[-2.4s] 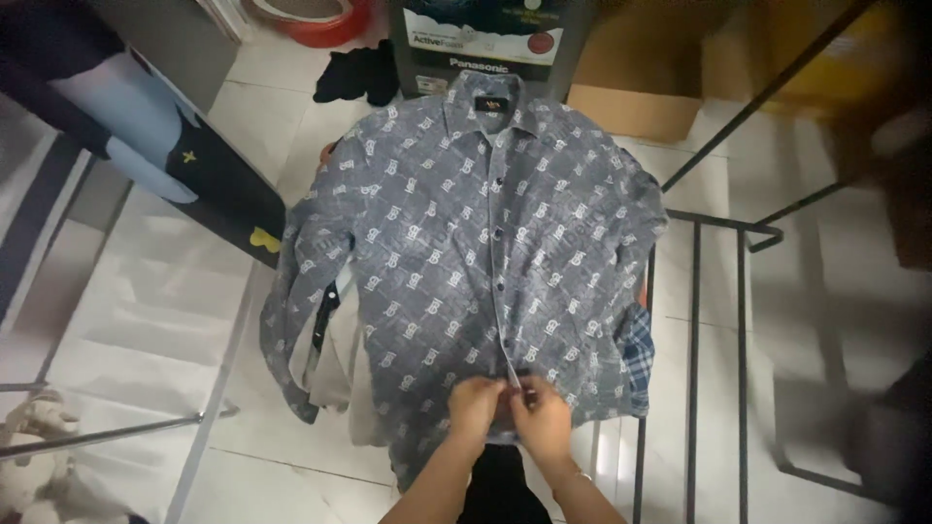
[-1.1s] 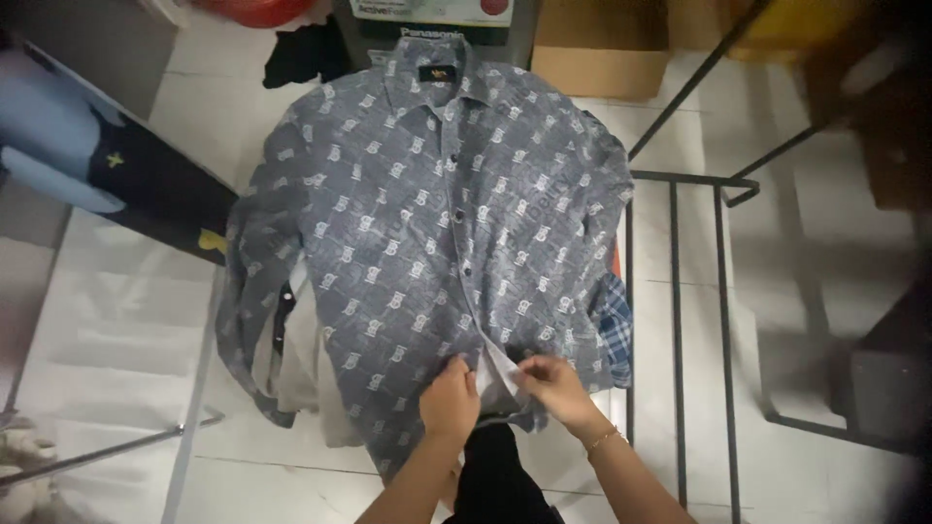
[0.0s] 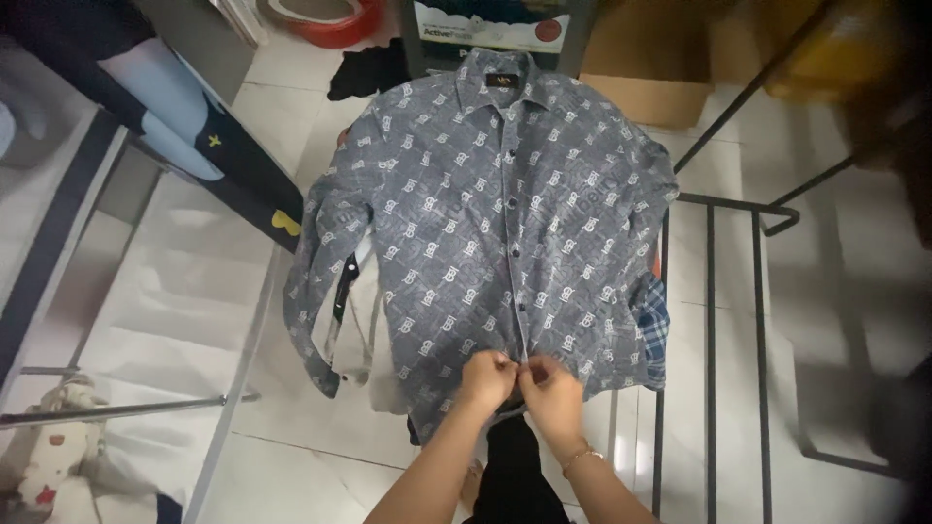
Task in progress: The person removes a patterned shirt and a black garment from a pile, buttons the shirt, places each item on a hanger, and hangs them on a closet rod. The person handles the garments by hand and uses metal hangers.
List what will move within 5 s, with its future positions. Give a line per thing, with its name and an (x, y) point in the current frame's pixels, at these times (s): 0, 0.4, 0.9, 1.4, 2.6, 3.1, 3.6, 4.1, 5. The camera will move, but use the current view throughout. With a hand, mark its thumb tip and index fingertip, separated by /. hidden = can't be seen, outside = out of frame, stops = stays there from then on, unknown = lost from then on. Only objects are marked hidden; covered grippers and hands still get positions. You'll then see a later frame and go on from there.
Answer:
left hand: (512, 363)/(510, 366) (528, 349)/(526, 362) (515, 353)/(512, 362) (508, 353)/(512, 359) (516, 370)/(502, 363) (668, 89)/(649, 81) outside outside outside
right hand: (524, 368)/(527, 364) (527, 360)/(534, 367) (519, 371)/(524, 363) (511, 369)/(518, 356) (537, 367)/(542, 354) outside outside outside outside

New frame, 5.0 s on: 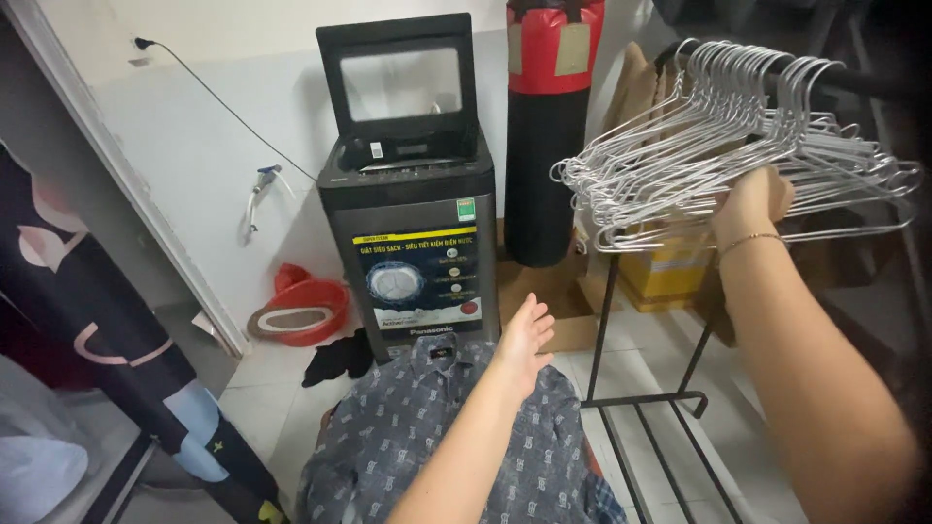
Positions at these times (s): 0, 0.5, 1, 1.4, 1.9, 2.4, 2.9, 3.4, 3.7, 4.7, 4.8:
gray patterned button-up shirt: (430, 451) (430, 451) (430, 451) (430, 451) (430, 451) (460, 478) (466, 476) (459, 463) (472, 483) (482, 504) (481, 504)
silver metal hanger: (765, 204) (756, 202) (749, 220) (593, 437) (547, 402) (534, 371) (437, 295) (453, 346) (483, 365) (509, 398) (514, 400)
left hand: (531, 298)/(544, 307) (524, 303)/(545, 309) (524, 309)/(545, 315) (469, 401)/(480, 406) (429, 422)/(429, 428) (434, 369)/(408, 365) (424, 352)/(415, 357) (393, 371)/(390, 366) (389, 389)/(389, 379) (387, 410)/(384, 392) (388, 409)/(386, 390)
right hand: (763, 163)/(756, 166) (759, 142)/(762, 151) (756, 157)/(767, 173) (587, 391)/(582, 383) (576, 374)/(561, 377) (570, 356)/(561, 356) (466, 270)/(460, 271) (491, 318)/(485, 324) (526, 336)/(509, 337) (558, 383)/(554, 394) (555, 385)/(552, 396)

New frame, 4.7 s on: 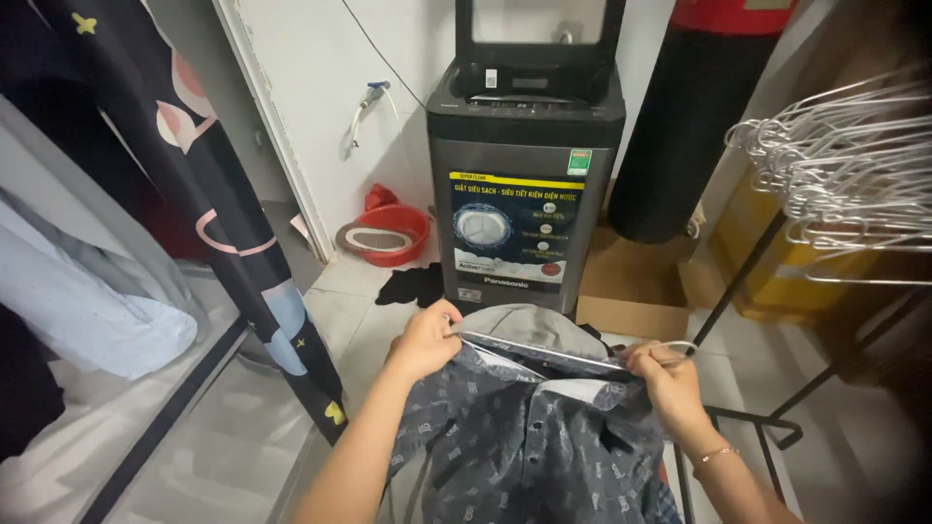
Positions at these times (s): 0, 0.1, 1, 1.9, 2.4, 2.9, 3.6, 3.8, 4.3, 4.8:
gray patterned button-up shirt: (532, 458) (531, 458) outside hidden outside outside (252, 341) (224, 271) (288, 180) (227, 136)
silver metal hanger: (582, 364) (587, 367) (526, 351) (171, 297) (192, 366) (202, 275) (196, 60) (185, 5) outside (185, 12)
left hand: (453, 343)/(453, 325) (454, 342)/(455, 323) (498, 339)/(483, 325) (14, 322)/outside (42, 383)/outside (118, 277)/(49, 245) (42, 193)/outside outside outside outside
right hand: (640, 362)/(633, 372) (635, 363)/(630, 374) (534, 325)/(522, 306) (442, 230)/(426, 247) (406, 334)/(407, 326) (378, 294)/(351, 292) (365, 82)/(368, 64) (363, 38)/(367, 32) outside outside

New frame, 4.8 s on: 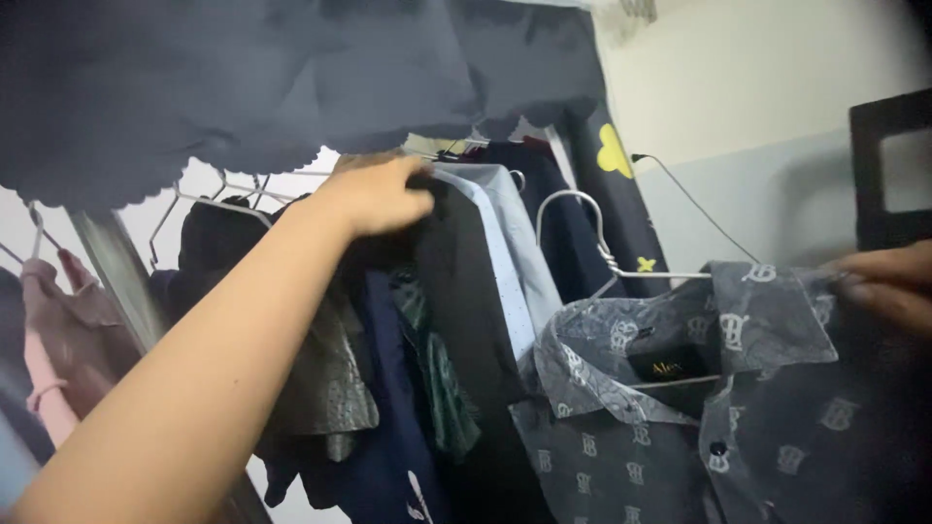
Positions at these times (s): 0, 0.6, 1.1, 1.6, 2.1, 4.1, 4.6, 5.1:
gray patterned button-up shirt: (714, 444) (677, 413) (636, 401) (548, 357) (593, 388) (517, 321) (497, 327) (494, 324)
silver metal hanger: (648, 306) (611, 273) (563, 246) (437, 193) (474, 231) (343, 164) (330, 155) hidden
bunch of dark clothes on hangers: (408, 364) (400, 341) (375, 359) (350, 361) (365, 327) (359, 355) (365, 353) (383, 374)
left hand: (421, 198)/(415, 157) (419, 196)/(419, 188) (366, 235)/(371, 231) (352, 246)/(356, 244) (415, 346)/(412, 325) (328, 184)/(312, 173) (336, 195)/(290, 169) unknown
right hand: (855, 288)/(829, 282) (792, 245)/(783, 244) (681, 238)/(678, 223) (538, 170)/(537, 154) (571, 215)/(570, 199) (417, 165)/(417, 156) (360, 190)/(370, 190) (402, 203)/(418, 192)

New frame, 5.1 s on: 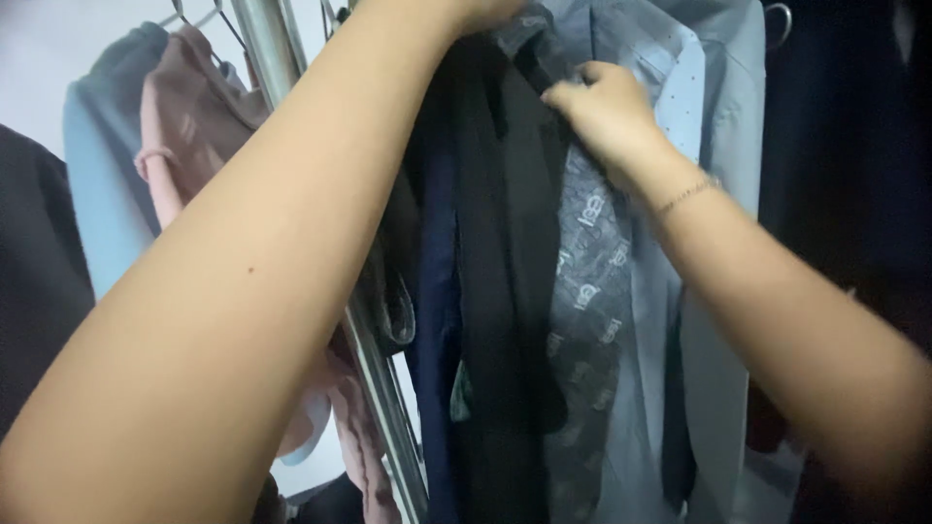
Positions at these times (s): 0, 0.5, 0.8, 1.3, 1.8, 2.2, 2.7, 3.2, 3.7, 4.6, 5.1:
gray patterned button-up shirt: (590, 269) (598, 326) (606, 329) (624, 379) outside stops
bunch of dark clothes on hangers: (466, 311) (481, 338) (516, 400) (516, 400) (516, 400) (516, 400) (516, 400) (516, 400) (516, 400) (516, 400) hidden
right hand: (550, 93)/(567, 80) (593, 401)/(621, 335) outside/(624, 501) outside outside outside outside outside outside unknown

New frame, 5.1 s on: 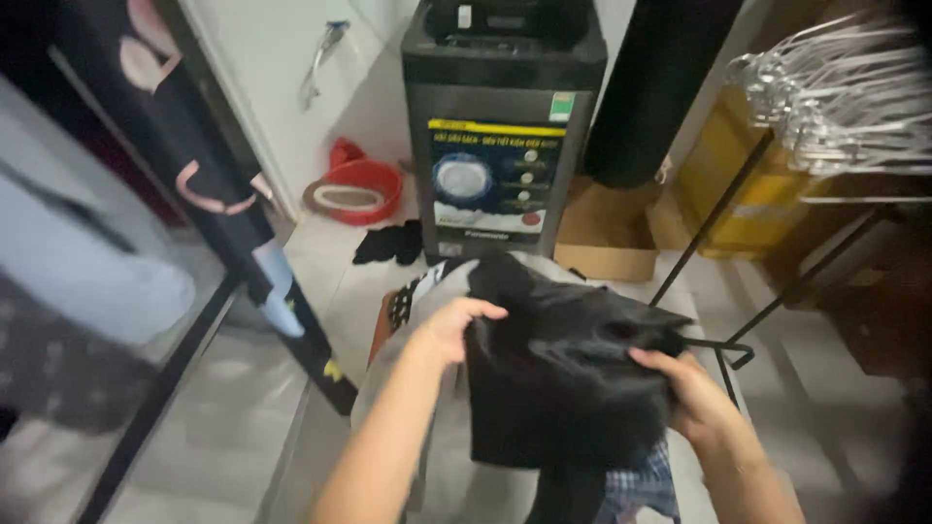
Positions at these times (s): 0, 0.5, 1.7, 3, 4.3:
black satin garment: (568, 371) (538, 349) (524, 337) (477, 306) (470, 328)
silver metal hanger: hidden hidden outside (682, 366) (628, 318)
left hand: (501, 312)/(519, 312) (525, 351)/(497, 324) (647, 259)/(643, 258) (418, 320)/(418, 309) (447, 325)/(437, 328)
right hand: (634, 350)/(625, 333) (612, 357)/(618, 353) outside (675, 337)/(670, 337) (603, 260)/(602, 258)

